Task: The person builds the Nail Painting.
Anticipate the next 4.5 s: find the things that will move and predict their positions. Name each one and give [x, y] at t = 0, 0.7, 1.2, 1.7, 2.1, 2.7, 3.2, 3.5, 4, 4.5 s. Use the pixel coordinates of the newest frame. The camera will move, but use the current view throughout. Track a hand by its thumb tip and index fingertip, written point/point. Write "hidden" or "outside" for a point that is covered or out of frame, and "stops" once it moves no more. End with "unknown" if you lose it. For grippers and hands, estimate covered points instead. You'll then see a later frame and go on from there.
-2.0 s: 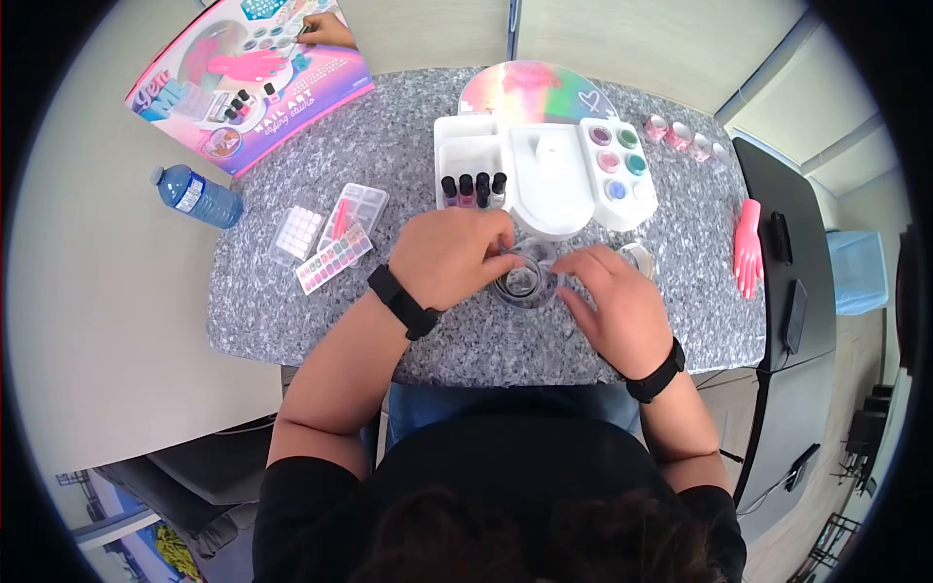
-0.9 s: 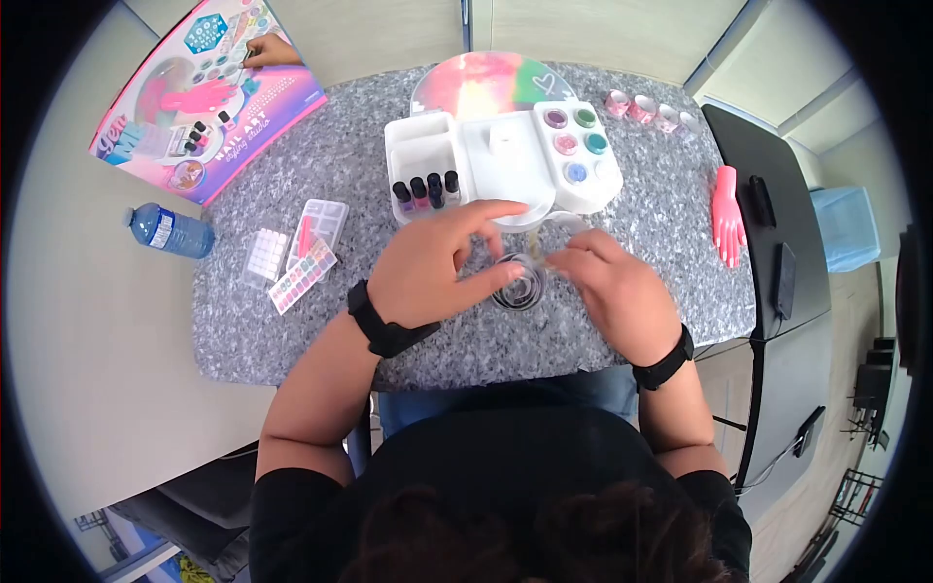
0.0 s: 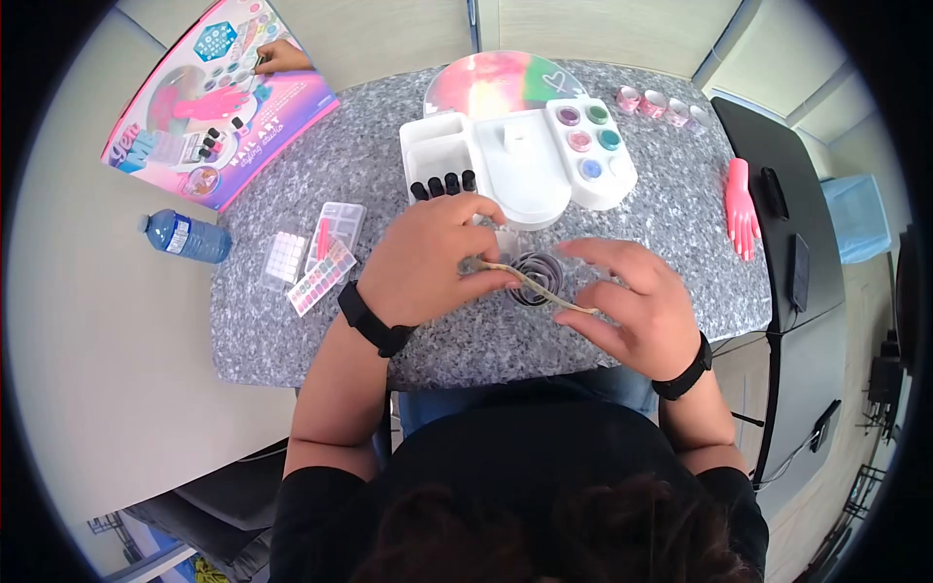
grey coiled sticker strips: [535, 278] [535, 278] [514, 271] [514, 272] [447, 167] hidden hidden hidden hidden hidden
yellow patterned sticker strip: [536, 287] [518, 290] [510, 254] [517, 287] [481, 159] [423, 160] stops
pink curled sticker strip: [628, 99] [628, 99] [628, 99] [628, 99] [628, 99] [628, 99] [625, 102] [604, 99] [532, 270] [536, 265]
pink curled sticker strip: [653, 105] [653, 105] [653, 105] [653, 105] [653, 105] [653, 105] [631, 100] [614, 97] [561, 269] [545, 260]
left hand: [504, 283]/[482, 261] [497, 311]/[481, 255] [506, 277]/[498, 225] [503, 266]/[497, 250] [423, 171]/[418, 144] [327, 133]/[350, 124] [358, 160]/[395, 167] [393, 177]/[433, 196] [506, 217]/[523, 228] [533, 284]/[537, 255]
right hand: [569, 314]/[590, 297] [572, 298]/[559, 258] [542, 296]/[535, 273] [536, 288]/[531, 236] [474, 175]/[451, 115] [443, 154]/[434, 100] [632, 102]/[629, 93] [630, 120]/[623, 111] [571, 281]/[562, 264] [569, 294]/[552, 273]

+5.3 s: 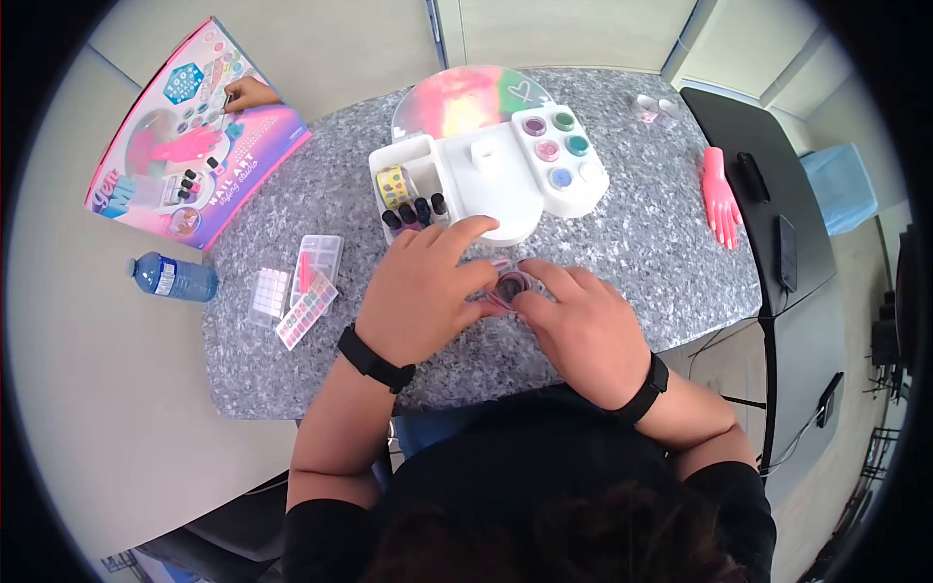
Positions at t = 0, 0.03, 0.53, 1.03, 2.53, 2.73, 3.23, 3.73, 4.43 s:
pink curled sticker strip: [510, 289] [511, 289] [504, 279] [532, 288] [532, 288] [532, 288] [530, 292] [520, 284] [546, 294]
pink curled sticker strip: [501, 287] [503, 288] [499, 279] [532, 288] [532, 288] [532, 288] hidden hidden hidden
pale pink curled sticker strip: [646, 108] [646, 108] [646, 108] [646, 108] [507, 325] [517, 283] [526, 282] [516, 276] hidden
white and lilac sticker strip: [668, 109] [668, 109] [668, 109] [668, 109] [668, 109] [668, 109] [668, 109] [668, 109] [534, 290]
left hand: [488, 308]/[481, 283] [487, 308]/[481, 283] [482, 308]/[486, 281] [487, 288]/[495, 264] [490, 306]/[506, 291] [486, 295]/[494, 284] [506, 309]/[495, 286] [496, 301]/[496, 281] [513, 315]/[523, 282]
right hand: [543, 317]/[527, 301] [543, 317]/[527, 301] [527, 322]/[517, 290] [653, 131]/[651, 103] [542, 356]/[539, 343] [551, 327]/[544, 315] [566, 318]/[549, 307] [553, 314]/[539, 293] [567, 325]/[550, 315]

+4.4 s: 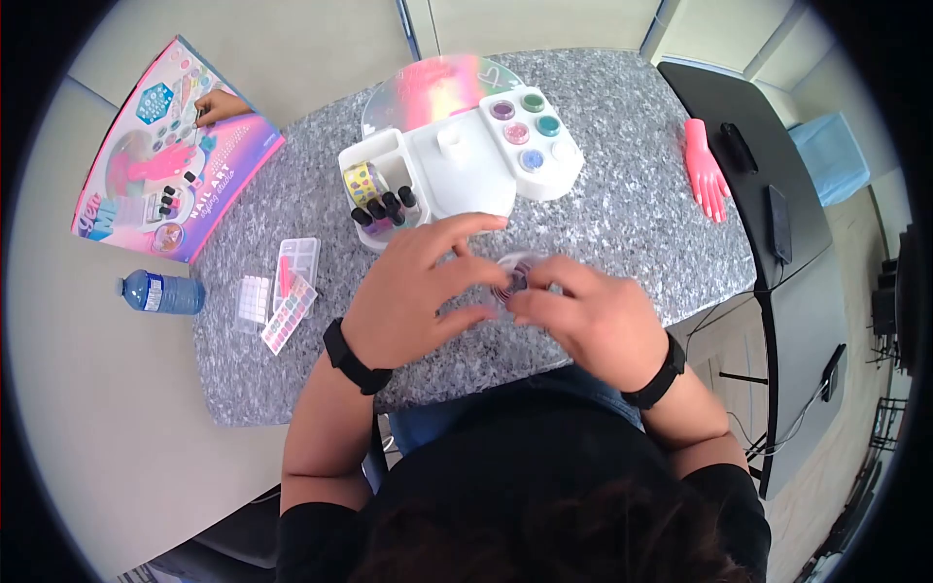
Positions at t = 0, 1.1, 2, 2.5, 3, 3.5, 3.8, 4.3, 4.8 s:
pink curled sticker strip: [519, 280] [515, 285] [515, 270] [501, 276] [450, 155] [394, 165] [389, 163] [412, 172] hidden
white and lilac sticker strip: [516, 277] [516, 293] [499, 266] [501, 275] [447, 155] [391, 165] [386, 163] [410, 172] [416, 184]
clear plastic compartment case: [297, 267] [297, 267] [297, 267] [297, 267] [297, 267] [297, 267] [297, 267] [302, 258] [307, 249]
left hand: [487, 304]/[492, 268] [489, 300]/[502, 264] [449, 290]/[453, 288] [476, 291]/[480, 268] [304, 196]/[320, 176] [334, 178]/[334, 163] [340, 181]/[339, 166] [315, 184]/[337, 180] [318, 260]/[284, 218]
right hand: [544, 311]/[524, 301] [528, 336]/[534, 321] [532, 290]/[524, 251] [518, 321]/[493, 235] [452, 183]/[438, 116] [402, 180]/[372, 146] [386, 181]/[379, 149] [405, 193]/[398, 171] [400, 194]/[359, 149]

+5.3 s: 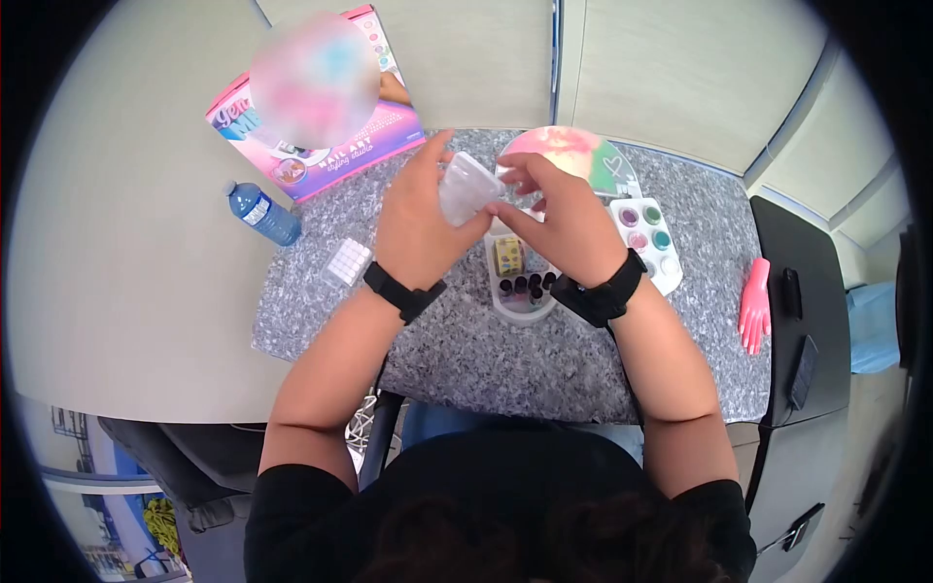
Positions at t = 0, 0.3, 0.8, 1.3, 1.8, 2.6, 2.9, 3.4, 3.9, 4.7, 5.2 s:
clear plastic compartment case: [469, 189] [507, 186] [511, 201] [505, 190] stops
small tray of white nails: [348, 261] [351, 258] [356, 253] [410, 206] [516, 215] [508, 219] [510, 217] stops
clear plastic lid: hidden hidden hidden hidden hidden [367, 296] [363, 298] [439, 220] [514, 194] [509, 209] [517, 211]
colorful nail sticker sheet: [418, 272] [418, 272] [418, 272] [418, 272] [418, 272] [418, 272] [418, 272] [418, 272] [418, 272] [415, 297] [435, 288]
left hand: [484, 202]/[447, 126] [436, 207]/[386, 147] [368, 267]/[344, 223] [428, 224]/[385, 173] [417, 242]/[394, 194] [378, 311]/[370, 254] [375, 312]/[365, 251] [443, 243]/[425, 172] [447, 268]/[442, 216] [391, 321]/[391, 288] [422, 306]/[407, 299]
right hand: [501, 200]/[502, 160] [534, 177]/[530, 156] [536, 184]/[532, 163] [497, 205]/[502, 177] [541, 201]/[538, 187] [531, 211]/[524, 199] [533, 203]/[530, 202] [484, 220]/[488, 209] [539, 191]/[537, 178] [524, 211]/[522, 188] [448, 292]/[443, 267]

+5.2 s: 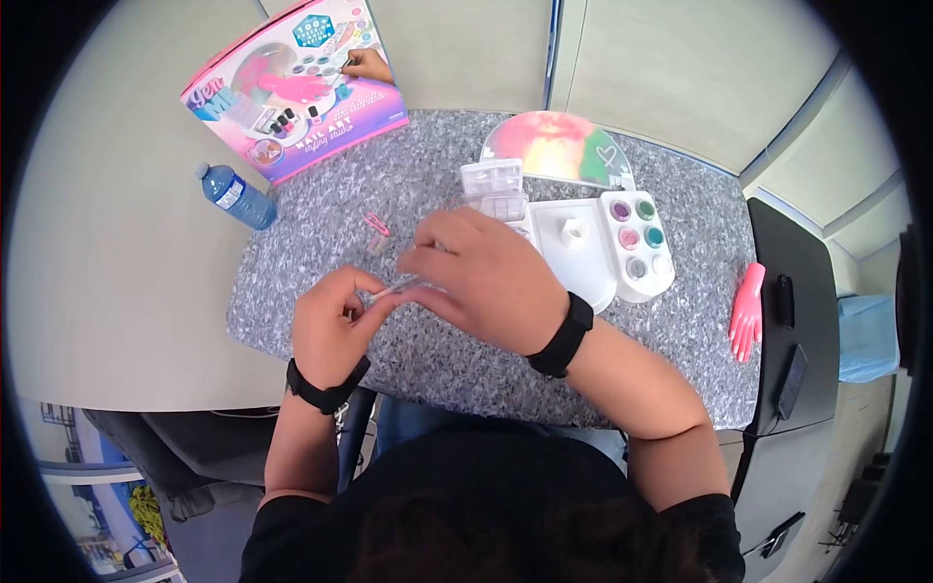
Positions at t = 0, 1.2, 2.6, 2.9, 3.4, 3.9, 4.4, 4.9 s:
colorful nail sticker sheet: [401, 287] [489, 208] stops
small pink nail tool: [376, 224] [392, 218] [474, 202] [509, 167] [491, 186] [490, 188] [492, 189] [513, 201]
left hand: [394, 299]/[378, 292] [380, 225]/[384, 215] [419, 225]/[415, 211] [442, 176]/[430, 170] [439, 193]/[409, 172] [453, 196]/[420, 160] [460, 199]/[441, 176] [479, 205]/[466, 175]
right hand: [420, 288]/[413, 261] [477, 211]/[473, 181] [488, 211]/[483, 190] [521, 179]/[524, 154] [498, 197]/[511, 163] [493, 196]/[512, 167] [499, 192]/[519, 169] [515, 201]/[528, 173]

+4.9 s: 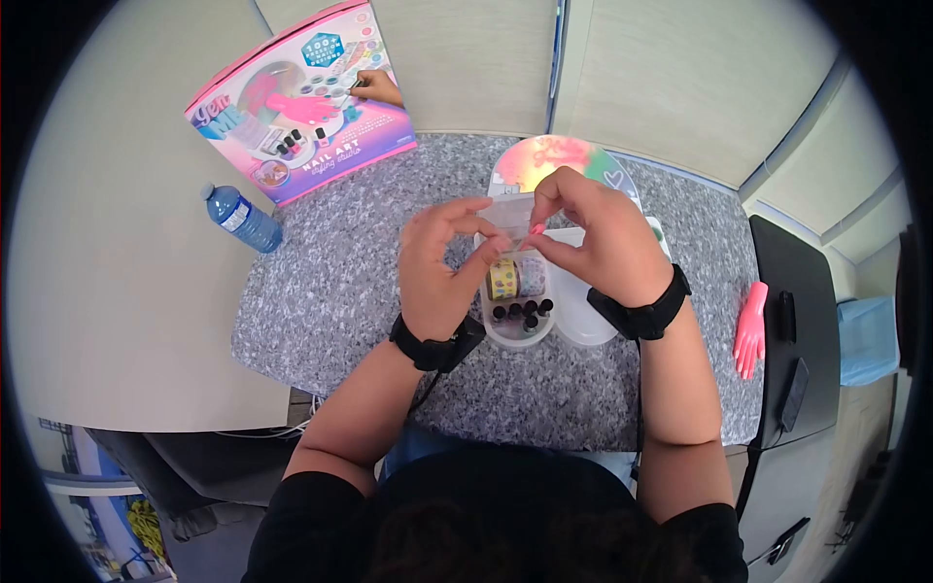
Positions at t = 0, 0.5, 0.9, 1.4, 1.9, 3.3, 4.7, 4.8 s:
pink practice hand model: [749, 331] [749, 331] [749, 331] [751, 313] [652, 254] [591, 273] stops
holographic semicircular backdrop: [561, 163] [561, 163] [561, 163] [561, 163] [561, 163] [561, 163] [573, 190] [573, 189]
left hand: [496, 238]/[483, 207] [480, 227]/[475, 208] [469, 216]/[461, 195] [450, 209]/[450, 184] [445, 205]/[461, 195] [451, 141]/[470, 162] [466, 220]/[480, 211] [466, 221]/[479, 211]
right hand: [533, 235]/[547, 208] [539, 239]/[544, 223] [695, 239]/[715, 218] [736, 333]/[761, 311] [658, 287]/[663, 256] [702, 177]/[673, 184] [657, 206]/[647, 203] [659, 200]/[648, 195]

